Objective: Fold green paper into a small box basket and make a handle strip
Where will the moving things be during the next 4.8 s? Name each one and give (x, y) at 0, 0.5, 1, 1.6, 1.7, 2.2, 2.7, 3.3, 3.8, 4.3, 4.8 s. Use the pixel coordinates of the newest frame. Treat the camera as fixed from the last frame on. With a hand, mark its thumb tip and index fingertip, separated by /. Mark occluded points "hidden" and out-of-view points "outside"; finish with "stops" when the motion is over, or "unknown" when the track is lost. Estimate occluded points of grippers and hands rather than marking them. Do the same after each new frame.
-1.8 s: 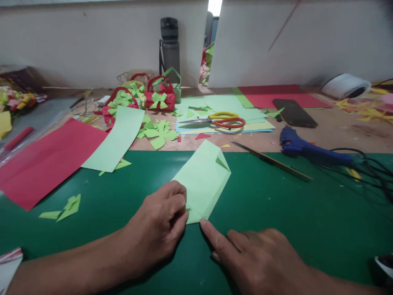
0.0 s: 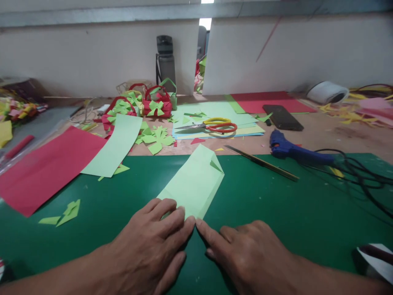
left hand: (184, 249)/(197, 225) (176, 257)/(187, 231) (158, 255)/(163, 240) (180, 274)/(190, 240) (180, 275)/(190, 239) (182, 265)/(191, 240) (189, 254)/(192, 243) (183, 246)/(182, 248) (184, 248)/(184, 247) (182, 250)/(177, 249) (190, 272)/(192, 220)
right hand: (208, 246)/(195, 221) (211, 251)/(198, 225) (211, 248)/(199, 227) (213, 258)/(203, 231) (214, 258)/(206, 233) (214, 252)/(208, 235) (211, 216)/(215, 223) (205, 237)/(214, 245) (206, 234)/(205, 228) (202, 227)/(196, 222) (208, 232)/(200, 223)

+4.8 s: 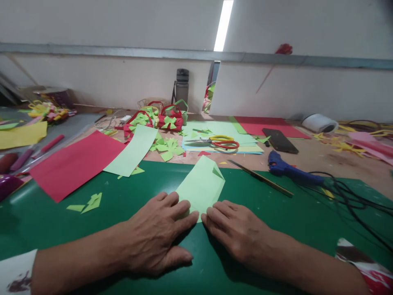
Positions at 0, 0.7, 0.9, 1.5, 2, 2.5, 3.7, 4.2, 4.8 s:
light green paper sheet: (199, 189) (198, 193) (197, 194) (214, 191) (207, 186) (196, 183) (197, 190) (199, 190) (203, 187)
left hand: (196, 263)/(198, 220) (185, 247)/(189, 231) (166, 240)/(172, 235) (214, 229)/(211, 200) (191, 206)/(188, 216) (168, 195)/(178, 195) (197, 246)/(202, 209) (163, 220)/(161, 207) (210, 233)/(216, 211)
right hand: (212, 231)/(205, 225) (214, 236)/(204, 225) (216, 232)/(205, 224) (217, 186)/(211, 181) (225, 184)/(228, 187) (225, 195)/(231, 196) (218, 231)/(209, 213) (244, 216)/(244, 217) (231, 171)/(223, 169)

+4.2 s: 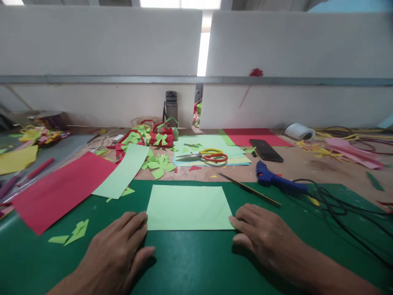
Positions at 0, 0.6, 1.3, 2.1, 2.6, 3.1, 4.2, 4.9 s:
light green paper sheet: (189, 208) (193, 204) (192, 204) (190, 203) (181, 236) (197, 239) (190, 243) (183, 243)
left hand: (151, 244)/(150, 230) (201, 256)/(206, 229) (204, 266)/(209, 229) (160, 202)/(166, 169) (179, 203)/(186, 204) (193, 232)/(200, 220) (160, 188)/(157, 181) (173, 193)/(167, 199)
right hand: (232, 233)/(235, 233) (218, 185)/(212, 184) (213, 187)/(215, 186) (226, 252)/(216, 257) outside unknown

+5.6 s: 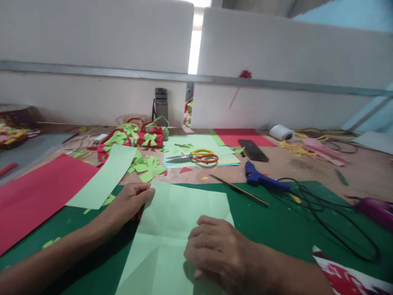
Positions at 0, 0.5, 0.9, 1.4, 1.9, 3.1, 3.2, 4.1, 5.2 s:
light green paper sheet: (178, 238) (192, 227) (190, 232) (190, 234) (186, 236) stops
blue hot glue gun: (261, 179) (261, 179) (261, 179) (262, 178) (256, 161) (207, 192) (207, 191) (208, 190) (219, 196)
left hand: (159, 190)/(148, 202) (166, 189)/(159, 199) (164, 191)/(155, 200) (166, 196)/(163, 183) (162, 198)/(162, 188) (161, 204)/(162, 189) stops
right hand: (191, 279)/(190, 269) (213, 193)/(211, 195) (242, 173)/(241, 165) (270, 186)/(260, 173) (247, 173)/(249, 175) (216, 209)/(211, 207) (216, 209)/(211, 207) (218, 210)/(216, 211) (223, 211)/(222, 213)

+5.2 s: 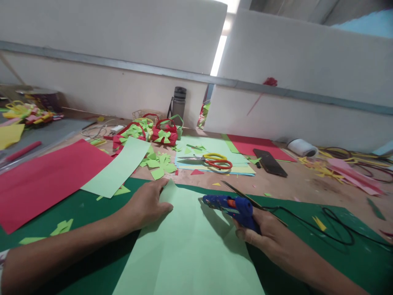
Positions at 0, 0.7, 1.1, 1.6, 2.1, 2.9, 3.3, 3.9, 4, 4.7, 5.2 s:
light green paper sheet: (190, 241) (189, 240) (190, 240) (193, 241) (194, 249) (185, 243) (194, 237) (191, 235) (192, 235) (194, 236) (214, 250)
blue hot glue gun: (236, 206) (236, 207) (234, 204) (255, 187) (266, 188) (274, 197) stops
left hand: (168, 204)/(171, 188) (168, 204)/(170, 191) (168, 203)/(171, 188) (167, 204)/(171, 189) (170, 200)/(170, 194) (171, 189)/(171, 186) (164, 222)/(182, 204) (171, 261)/(185, 210) (171, 252)/(185, 210) (185, 219)/(190, 195) (180, 240)/(198, 226)
right hand: (237, 224)/(235, 226) (238, 225)/(234, 224) (238, 225)/(238, 228) (271, 200)/(260, 175) (258, 202)/(253, 191) (182, 260)/(177, 234) (187, 264)/(179, 234) (190, 254)/(186, 244) (192, 249)/(189, 245) (192, 252)/(191, 248) (256, 255)/(256, 267)

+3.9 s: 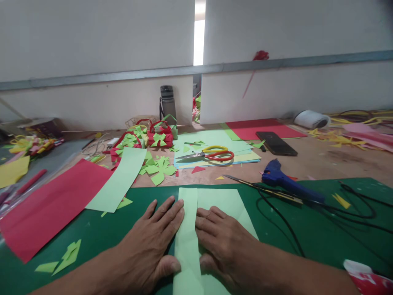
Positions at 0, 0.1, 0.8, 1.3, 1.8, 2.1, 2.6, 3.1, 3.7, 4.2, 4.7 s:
light green paper sheet: (198, 238) (199, 238) (201, 238) (223, 251) (228, 259) (240, 254) (237, 253) (218, 242) (213, 237) (215, 242) (221, 256)
left hand: (180, 268)/(188, 213) (179, 259)/(188, 212) (189, 222)/(192, 196) (186, 245)/(204, 228) (194, 257)/(212, 242) (219, 264)/(225, 243) (235, 294)/(234, 249) (221, 276)/(215, 255) (205, 245)/(209, 221) (207, 247)/(210, 218) (205, 239)/(198, 197)
right hand: (197, 259)/(194, 248) (199, 253)/(196, 249) (200, 256)/(199, 252) (269, 252)/(271, 264) (285, 233)/(249, 227) (247, 240)/(235, 231) (243, 224)/(226, 211) (219, 241)/(209, 210) (214, 241)/(207, 210) (208, 220)/(197, 195) (198, 222)/(194, 192)

